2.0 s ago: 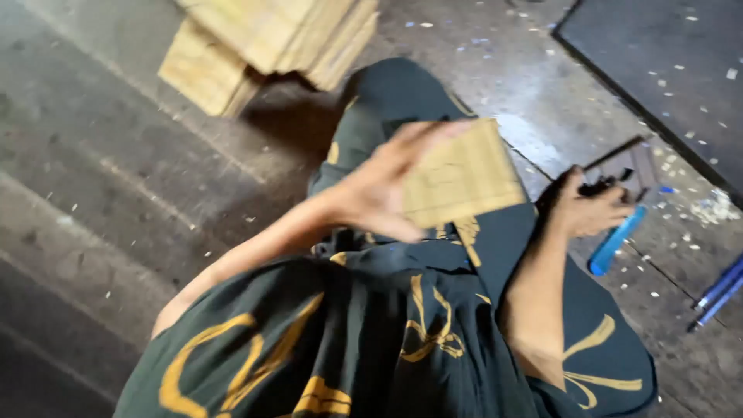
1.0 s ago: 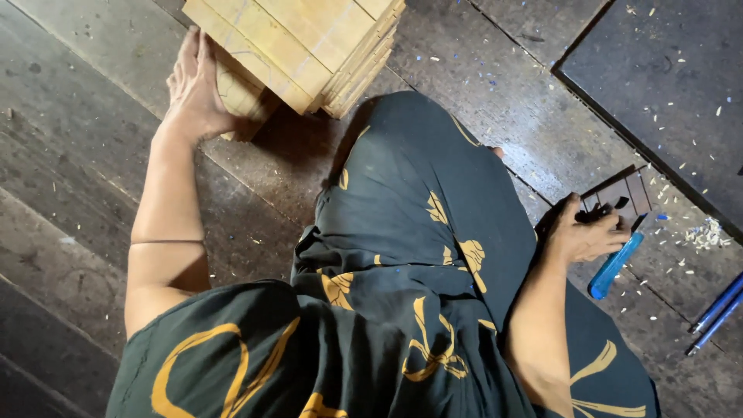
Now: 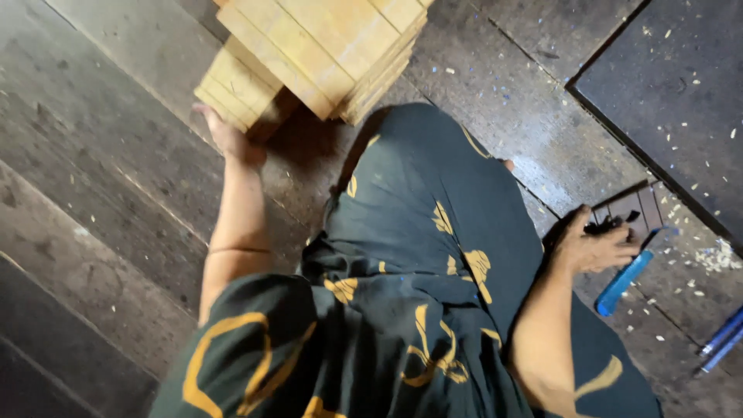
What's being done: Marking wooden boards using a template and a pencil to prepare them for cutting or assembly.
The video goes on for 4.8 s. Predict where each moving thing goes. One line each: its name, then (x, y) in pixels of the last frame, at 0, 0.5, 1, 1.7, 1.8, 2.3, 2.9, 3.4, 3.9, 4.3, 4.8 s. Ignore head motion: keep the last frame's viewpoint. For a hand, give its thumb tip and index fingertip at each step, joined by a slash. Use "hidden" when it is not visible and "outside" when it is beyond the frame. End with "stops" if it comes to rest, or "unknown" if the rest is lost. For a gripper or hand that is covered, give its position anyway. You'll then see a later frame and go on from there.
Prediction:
small yellow wooden board: hidden hidden outside outside outside outside (652, 130) (578, 158) (593, 147) (602, 148) (601, 140)
dark brown template with center cutout: (625, 216) (653, 228) (665, 248) (659, 254) (657, 255) (651, 252) (645, 234) (630, 228) (619, 191) (600, 155) (592, 150)
left hand: (192, 111)/(230, 89) (316, 168)/(309, 161) outside outside outside outside (609, 187)/(624, 116) (523, 182)/(561, 146) (541, 175)/(578, 134) (550, 152)/(574, 128) (557, 160)/(580, 134)
right hand: (586, 203)/(625, 225) (602, 216)/(641, 239) (610, 235)/(643, 252) (602, 239)/(635, 255) (600, 239)/(633, 256) (595, 236)/(628, 253) (588, 219)/(625, 238) (579, 232)/(614, 230) (572, 212)/(598, 201) (553, 180)/(588, 164) (561, 182)/(588, 180)

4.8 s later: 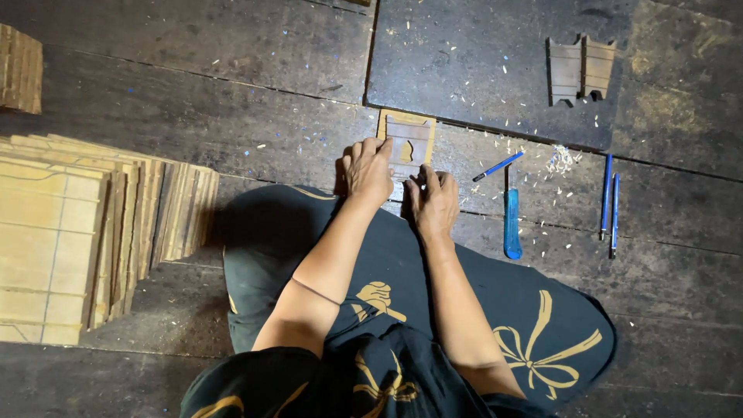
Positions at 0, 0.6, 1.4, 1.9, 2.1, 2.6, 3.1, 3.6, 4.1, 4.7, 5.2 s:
short blue pencil: hidden hidden (462, 178) (449, 151) (445, 140) (440, 159) (443, 158) (431, 195) (403, 185) hidden hidden
left hand: (392, 171)/(391, 142) (398, 185)/(391, 141) (400, 180)/(398, 143) (402, 180)/(395, 143) (401, 180)/(393, 144) (400, 183)/(394, 147) (400, 182)/(394, 147) (400, 178)/(395, 143) (393, 127)/(398, 132) (386, 132)/(421, 64) (389, 144)/(425, 58)
right hand: (407, 184)/(423, 170) (405, 181)/(420, 168) (494, 172)/(475, 169) (449, 144)/(452, 142) (446, 134)/(448, 130) (434, 157)/(434, 157) (437, 159)/(438, 154) (425, 198)/(428, 196) (398, 194)/(396, 187) (377, 156)/(379, 142) (373, 193)/(375, 179)

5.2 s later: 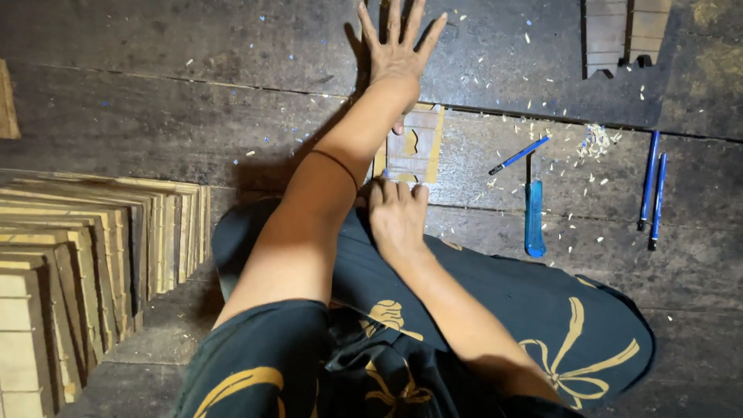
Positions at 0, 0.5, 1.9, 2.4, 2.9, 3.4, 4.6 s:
short blue pencil: hidden hidden (402, 198) (401, 196) (402, 197) (418, 210) (421, 165)
left hand: (395, 126)/(440, 11) (382, 81)/(441, 14) (390, 158)/(394, 138) (391, 167)/(393, 137) (390, 156)/(393, 141) (388, 168)/(390, 139) (386, 157)/(389, 141)
right hand: (375, 197)/(377, 179) (370, 145)/(375, 131) (401, 216)/(400, 204) (400, 214)/(400, 203) (401, 212)/(402, 202) (423, 218)/(423, 208) (417, 169)/(417, 161)

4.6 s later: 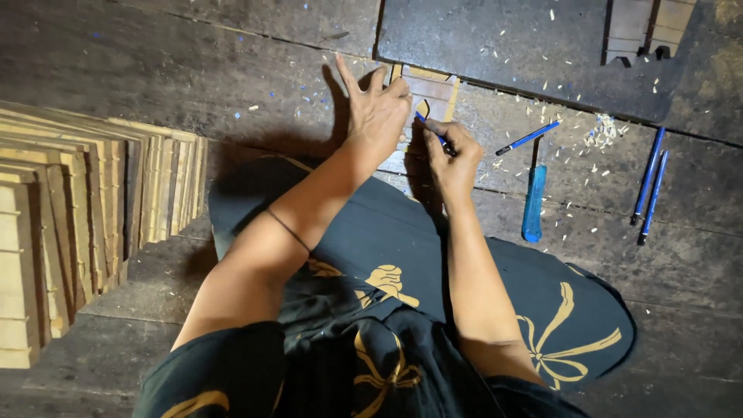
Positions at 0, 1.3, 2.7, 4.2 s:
short blue pencil: (433, 131) (450, 131) (427, 122) hidden
right hand: (429, 135)/(429, 127) (431, 134)/(431, 129) (413, 144)/(418, 129) (413, 126)/(413, 123)

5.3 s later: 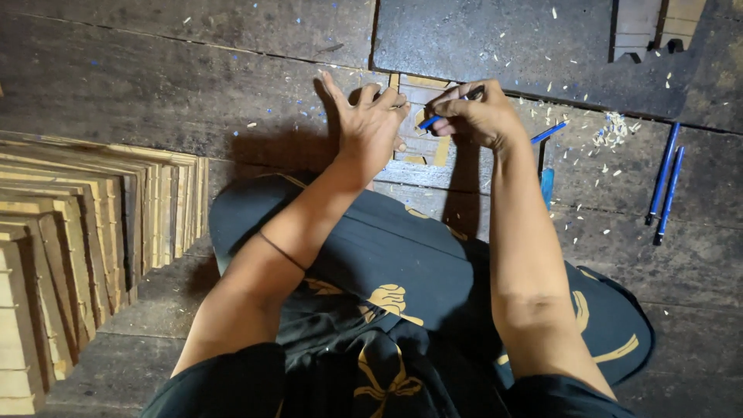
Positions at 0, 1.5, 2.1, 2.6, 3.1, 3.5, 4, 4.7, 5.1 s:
small yellow wooden board: (420, 120) (420, 120) (420, 120) (420, 120) (414, 106) (429, 110) (439, 163) (67, 298) (89, 273)
dark brown template with center cutout: (420, 120) (420, 120) (420, 120) (420, 120) (429, 118) (496, 146) (511, 119) (507, 102) (518, 101)
short blue pencil: (439, 116) (435, 93) (444, 73) (469, 122) (490, 166) hidden hidden hidden hidden
left hand: (398, 131)/(405, 104) (402, 137)/(409, 107) (391, 123)/(404, 109) (393, 125)/(402, 116) (387, 114)/(405, 99) (440, 130)/(411, 76) (447, 207)/(423, 113) (133, 300)/(12, 261) (148, 268)/(30, 223)
right hand: (440, 107)/(437, 103) (429, 88)/(431, 82) (433, 75)/(434, 77) (452, 79)/(451, 78) (424, 160)/(428, 130) (467, 179)/(487, 162) (491, 132)/(508, 120) (481, 126)/(501, 115) (492, 125)/(510, 115)

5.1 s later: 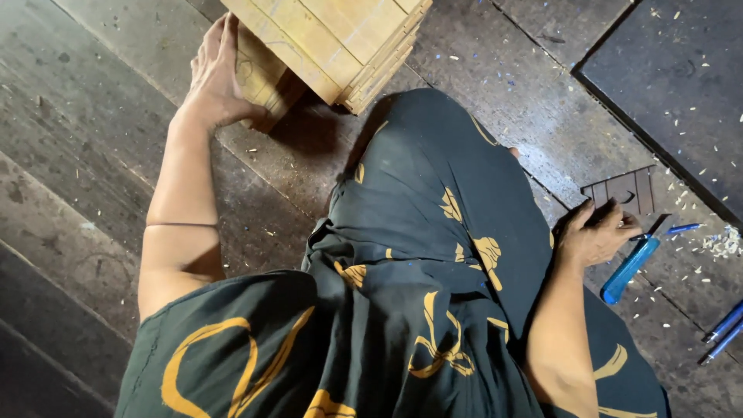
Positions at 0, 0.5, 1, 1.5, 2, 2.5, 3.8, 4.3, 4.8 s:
small yellow wooden board: hidden hidden outside outside (704, 79) (586, 147) (600, 148) (594, 139) (600, 143)
dark brown template with center cutout: (621, 196) (631, 213) (650, 221) (649, 221) (652, 209) (639, 207) (598, 150) stops
left hand: (267, 115)/(229, 9) (403, 188)/(380, 122) outside outside (654, 137)/(673, 66) (555, 191)/(577, 126) (572, 148)/(587, 126) (563, 156)/(582, 124) (577, 168)/(601, 126)
right hand: (590, 201)/(611, 202) (602, 212)/(628, 215) (612, 224)/(642, 226) (610, 221)/(640, 223) (613, 207)/(642, 213) (601, 208)/(627, 209) (577, 172)/(593, 159) (571, 175)/(590, 173) (630, 187)/(624, 185)

